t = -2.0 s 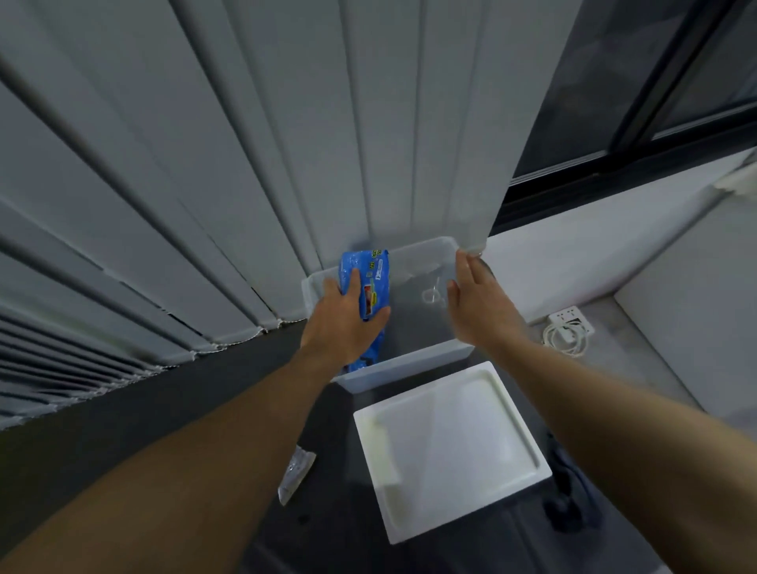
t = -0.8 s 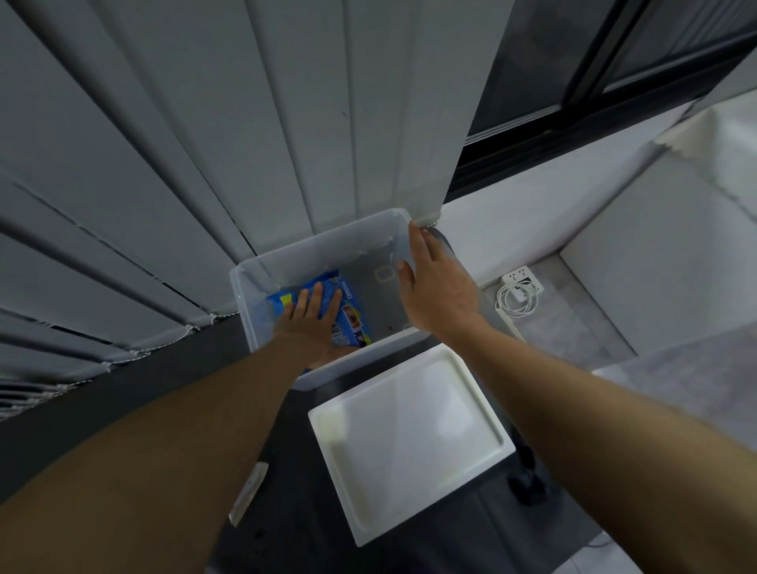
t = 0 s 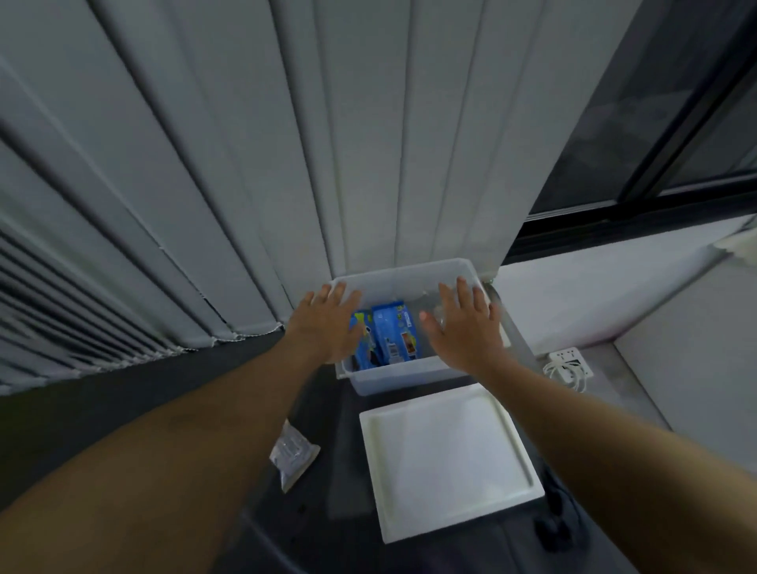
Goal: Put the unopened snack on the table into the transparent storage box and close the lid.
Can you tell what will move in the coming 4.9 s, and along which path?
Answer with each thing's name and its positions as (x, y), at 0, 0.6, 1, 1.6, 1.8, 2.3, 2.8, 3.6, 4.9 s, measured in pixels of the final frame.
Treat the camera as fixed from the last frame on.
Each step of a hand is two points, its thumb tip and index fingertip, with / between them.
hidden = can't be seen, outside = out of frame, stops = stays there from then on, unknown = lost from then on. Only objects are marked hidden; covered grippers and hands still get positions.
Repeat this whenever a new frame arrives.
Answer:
red and white Choco Pie packet: hidden (239, 445) (239, 445) (241, 444) (234, 440) (230, 378) (306, 304) (365, 303) (436, 344)
silver-white snack packet: (292, 454) (292, 454) (292, 454) (283, 447) (287, 432) (304, 360) (404, 313) (425, 322) (430, 316)
left hand: (362, 319)/(358, 283) (223, 394)/(205, 356) (211, 451)/(194, 408) (247, 465)/(235, 425) (236, 458)/(226, 420) (236, 394)/(224, 351) (315, 323)/(301, 281) (363, 314)/(360, 285) (422, 339)/(435, 309)
right hand: (424, 313)/(444, 285) (277, 381)/(288, 338) (259, 461)/(265, 405) (275, 465)/(276, 427) (280, 449)/(282, 411) (297, 372)/(302, 337) (402, 326)/(408, 303) (420, 333)/(418, 321) (458, 292)/(473, 265)

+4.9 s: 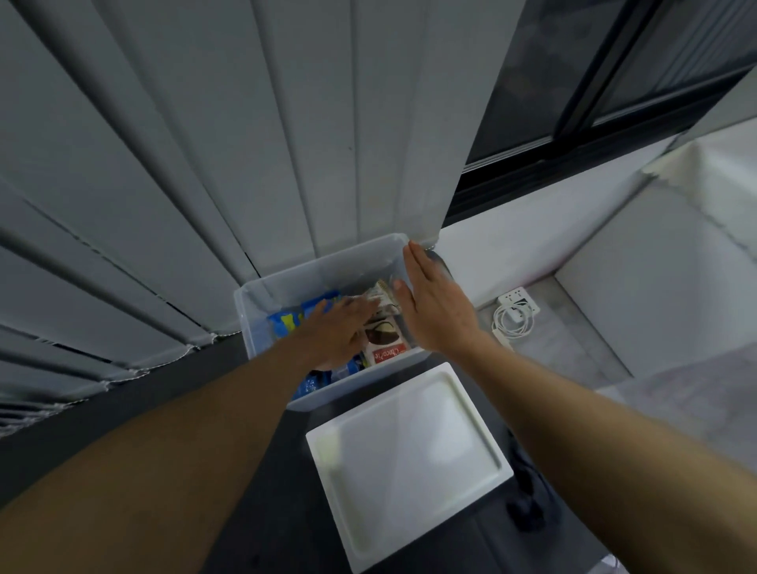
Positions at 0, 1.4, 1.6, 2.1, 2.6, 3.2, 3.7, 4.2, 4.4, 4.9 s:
brown Koko Krunch bag: outside outside outside outside outside outside outside (48, 556) (86, 505) (271, 358)
left hand: (366, 335)/(376, 297) (318, 319)/(315, 277) (284, 332)/(273, 285) (167, 430)/(144, 380) (26, 571)/outside outside outside outside (30, 534)/outside (229, 376)/(205, 326)
right hand: (396, 279)/(410, 243) (377, 290)/(398, 245) (360, 304)/(376, 255) (245, 381)/(258, 324) (103, 494)/(116, 424) outside/(100, 546) outside/(98, 553) (123, 524)/(129, 459) (157, 461)/(149, 411) (332, 327)/(318, 309)

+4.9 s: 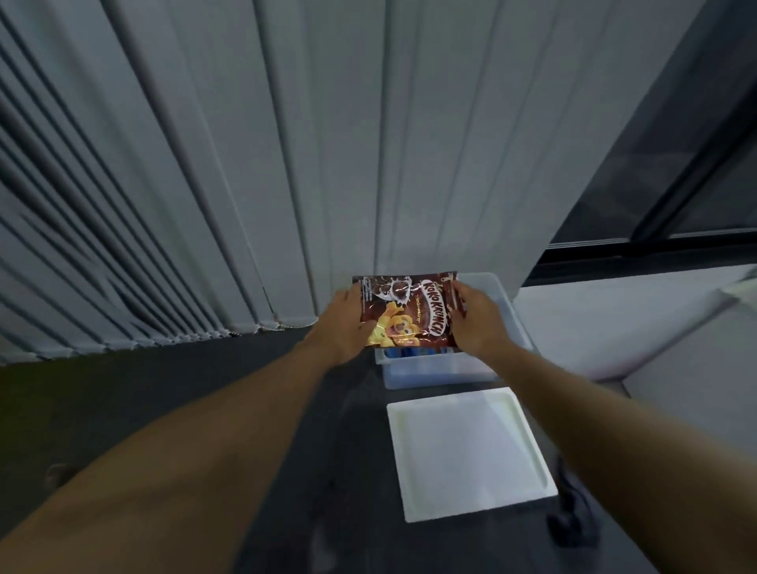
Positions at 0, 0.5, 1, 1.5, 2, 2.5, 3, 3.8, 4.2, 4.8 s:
brown Koko Krunch bag: (408, 312) (438, 314) (421, 324) (420, 325) (443, 335) stops
white box lid: (468, 452) (468, 452) (468, 452) (468, 452) (468, 452) (468, 452) (468, 452) (465, 449) (470, 455) (470, 383)
left hand: (374, 320)/(366, 286) (403, 311)/(391, 290) (388, 307)/(380, 278) (390, 313)/(380, 282) (413, 319)/(402, 295) (447, 360)/(445, 332) (438, 419)/(432, 386) (428, 437)/(410, 413) (410, 427)/(398, 394) (401, 353)/(399, 319)
right hand: (449, 305)/(441, 294) (461, 328)/(462, 310) (404, 347)/(416, 311) (402, 347)/(416, 307) (439, 331)/(455, 297) (494, 372)/(521, 332) (501, 423)/(525, 388) (500, 455)/(522, 414) (535, 455)/(538, 420) (544, 364)/(549, 346)

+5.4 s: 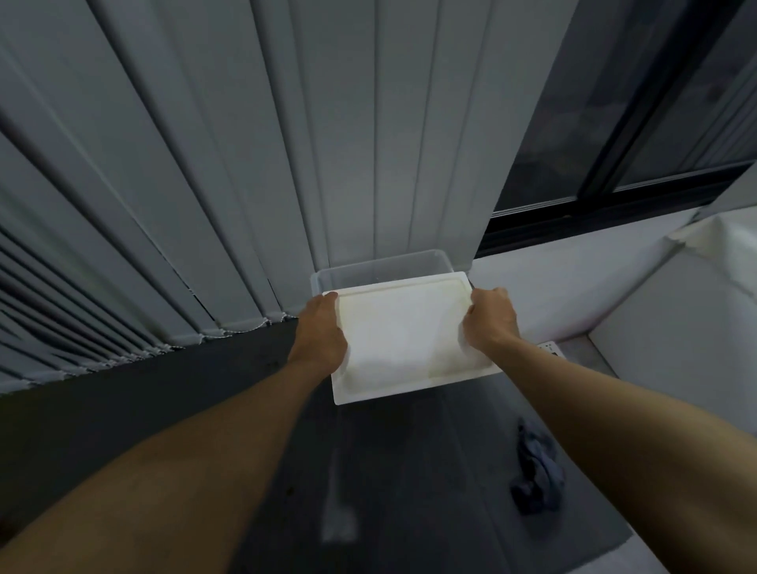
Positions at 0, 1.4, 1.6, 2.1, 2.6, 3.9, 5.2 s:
white box lid: (408, 336) (388, 300) stops
left hand: (329, 328)/(330, 292) (365, 292)/(337, 262) (364, 291)/(338, 262) (367, 289)/(354, 263) (367, 289)/(352, 261) (365, 292)/(338, 265) (299, 302)/(286, 272)
right hand: (478, 312)/(475, 306) (408, 275)/(438, 252) (390, 285)/(407, 262) (390, 281)/(407, 256) (384, 283)/(403, 254) (379, 282)/(420, 257) (335, 292)/(360, 264)

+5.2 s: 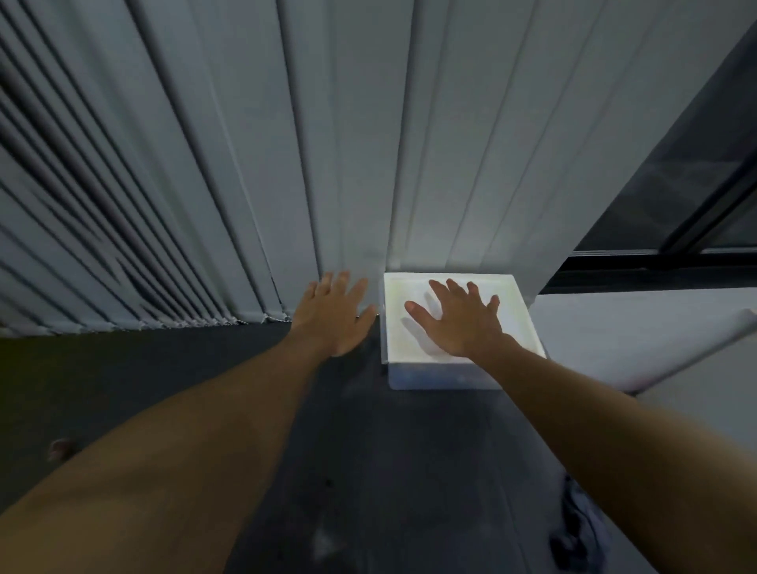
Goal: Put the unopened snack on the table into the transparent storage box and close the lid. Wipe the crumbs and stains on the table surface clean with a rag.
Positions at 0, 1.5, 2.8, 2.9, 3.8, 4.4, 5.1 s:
dark blue rag: (578, 530) (578, 530) (578, 530) (578, 530) (561, 509) (377, 436) (123, 416)
left hand: (373, 305)/(363, 274) (90, 396)/(97, 351) (498, 450)/(498, 400) (502, 464)/(505, 416) (476, 510)/(474, 445) (352, 395)/(346, 404) (93, 404)/(97, 398)
right hand: (411, 303)/(433, 279) (153, 380)/(202, 336) (570, 461)/(594, 434) (577, 478)/(601, 454) (567, 529)/(559, 491) (372, 449)/(377, 413) (173, 402)/(163, 394)

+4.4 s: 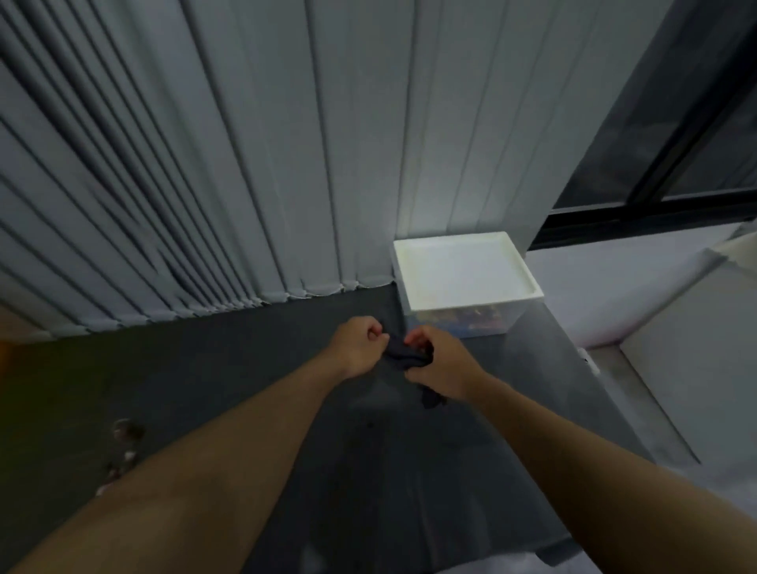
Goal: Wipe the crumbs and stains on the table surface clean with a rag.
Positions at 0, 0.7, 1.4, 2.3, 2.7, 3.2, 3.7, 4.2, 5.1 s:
dark blue rag: (413, 361) (194, 364) (179, 419) (197, 442) (207, 443) (207, 443) (207, 443) (207, 443) hidden
left hand: (384, 335)/(381, 342) (170, 361)/(174, 355) (154, 433)/(158, 434) (164, 445)/(167, 415) (126, 446)/(123, 414) (71, 498)/(53, 469) outside outside outside
right hand: (408, 375)/(408, 346) (235, 355)/(228, 347) (219, 418)/(216, 410) (208, 435)/(213, 402) (172, 415)/(181, 383) (121, 458)/(126, 419) outside outside outside

